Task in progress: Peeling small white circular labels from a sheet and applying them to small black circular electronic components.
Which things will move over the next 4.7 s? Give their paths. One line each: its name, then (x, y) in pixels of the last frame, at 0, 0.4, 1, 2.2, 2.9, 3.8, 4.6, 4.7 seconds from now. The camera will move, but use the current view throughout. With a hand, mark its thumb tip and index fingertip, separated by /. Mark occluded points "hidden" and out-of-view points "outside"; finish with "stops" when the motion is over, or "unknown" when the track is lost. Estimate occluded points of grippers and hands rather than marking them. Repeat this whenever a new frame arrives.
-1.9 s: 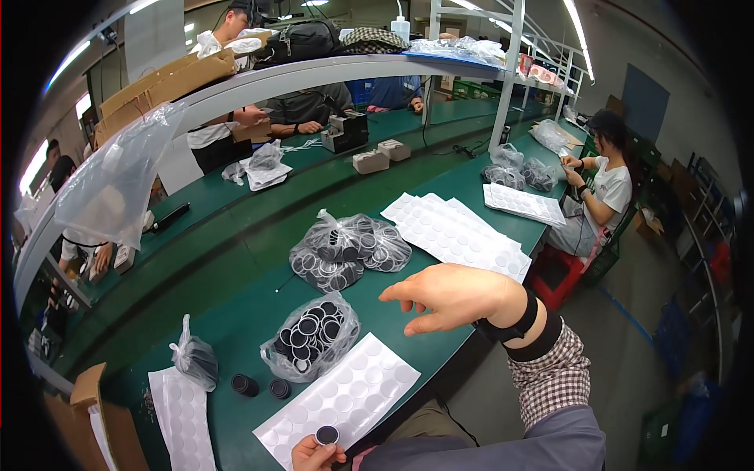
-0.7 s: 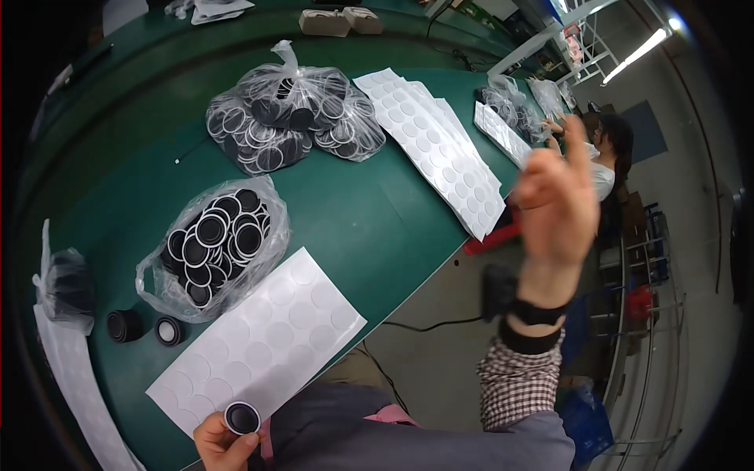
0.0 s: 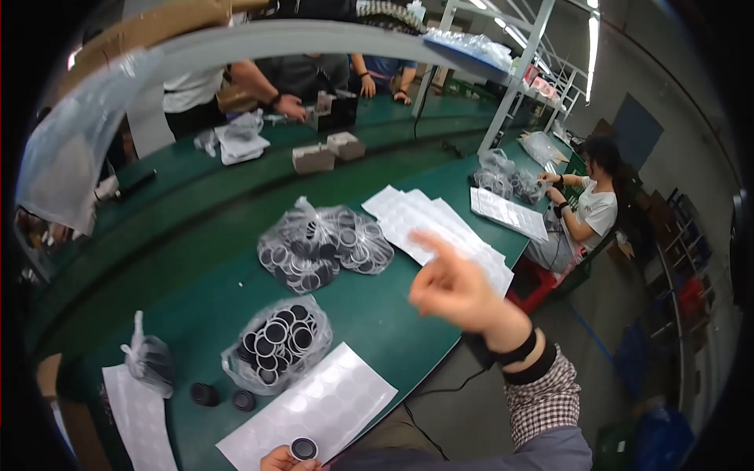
left hand: (310, 462)/(309, 457) outside/(316, 463) (315, 464)/(314, 459) (299, 448)/(307, 450) (292, 449)/(305, 453) (291, 457)/(298, 453) (281, 455)/(288, 452) (279, 454)/(285, 450)
right hand: (419, 296)/(413, 241) (327, 460)/(293, 419) (318, 461)/(287, 433) (308, 440)/(284, 419) (304, 431)/(288, 421) (301, 316)/(297, 301) (284, 326)/(281, 322) (283, 329)/(282, 325)

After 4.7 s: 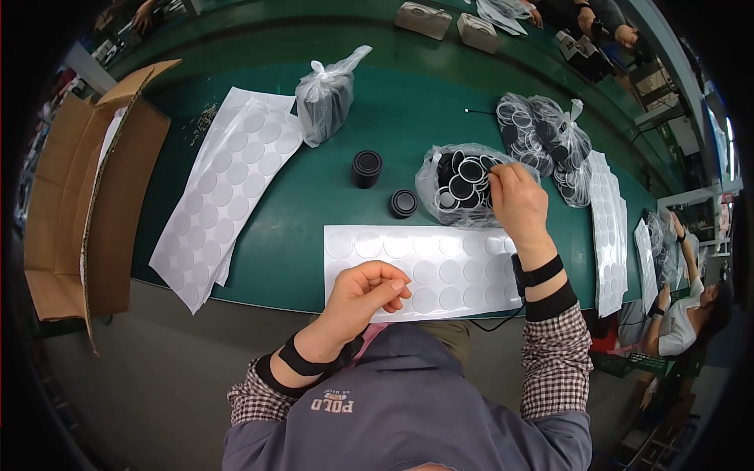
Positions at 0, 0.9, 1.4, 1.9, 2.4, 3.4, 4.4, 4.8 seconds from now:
black circular component: (403, 201) (403, 201) (398, 201) (400, 203) (405, 238) hidden hidden hidden
left hand: (399, 284)/(406, 283) (411, 305)/(410, 298) (405, 292)/(405, 274) (409, 279)/(410, 250) (400, 241)/(409, 245) (402, 327)/(402, 320) (398, 331)/(400, 323) (397, 334)/(400, 328)
right hand: (496, 179)/(499, 175) (431, 211)/(430, 196) (408, 208)/(413, 202) (411, 210)/(414, 205) (428, 237)/(431, 231) (431, 289)/(435, 284) (426, 291)/(430, 287) (427, 292)/(432, 290)

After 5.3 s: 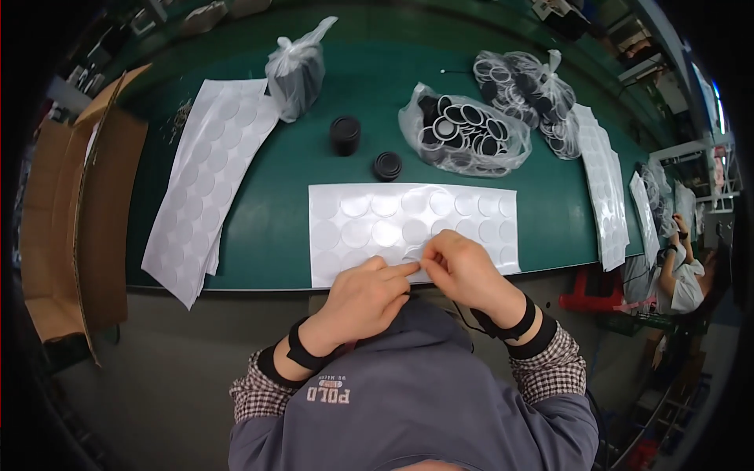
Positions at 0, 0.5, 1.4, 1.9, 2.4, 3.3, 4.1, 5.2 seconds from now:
white ring label: (415, 256) (415, 256) (415, 262) (415, 260) (414, 259) hidden (434, 272) (406, 255)

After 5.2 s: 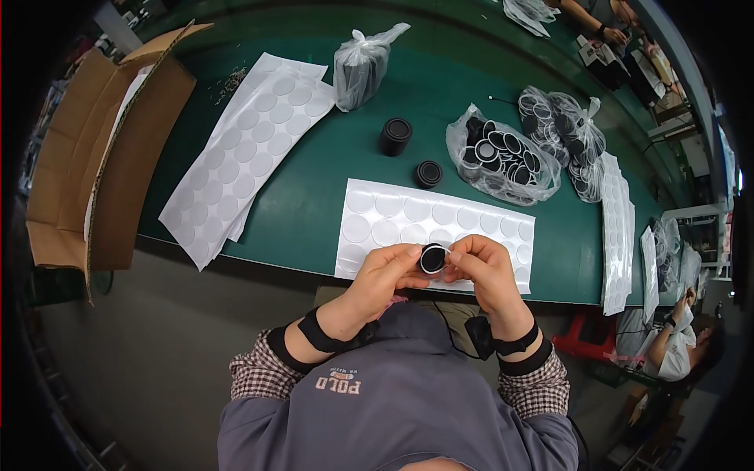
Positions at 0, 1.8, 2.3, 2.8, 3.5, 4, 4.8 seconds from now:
black circular component: (434, 258) (428, 267) (427, 267) (427, 267) (427, 278) (428, 278) (436, 269)
white ring label: (434, 258) (428, 267) (427, 267) (427, 267) (427, 278) (428, 278) (436, 269)
left hand: (413, 247)/(434, 252) (418, 265)/(428, 261) (415, 265)/(427, 260) (417, 263)/(430, 256) (425, 268)/(431, 268) (422, 272)/(429, 270) (423, 267)/(429, 278)

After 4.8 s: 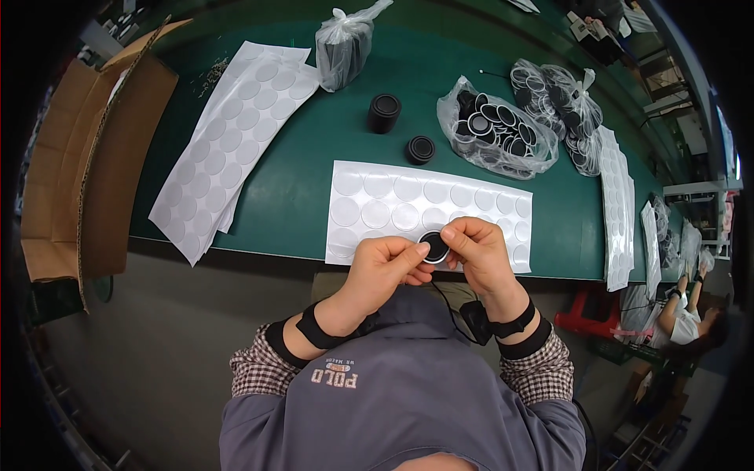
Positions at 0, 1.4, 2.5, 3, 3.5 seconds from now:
black circular component: (434, 247) (426, 243) (424, 241) (423, 241) (417, 240)
white ring label: (434, 247) (426, 243) (424, 241) (423, 241) (417, 240)
left hand: (420, 246)/(427, 257) (422, 259)/(421, 236) (420, 255)/(419, 233) (419, 258)/(418, 230) (415, 255)/(413, 226)
right hand: (446, 231)/(442, 239) (444, 239)/(438, 240) (439, 249)/(436, 238) stops

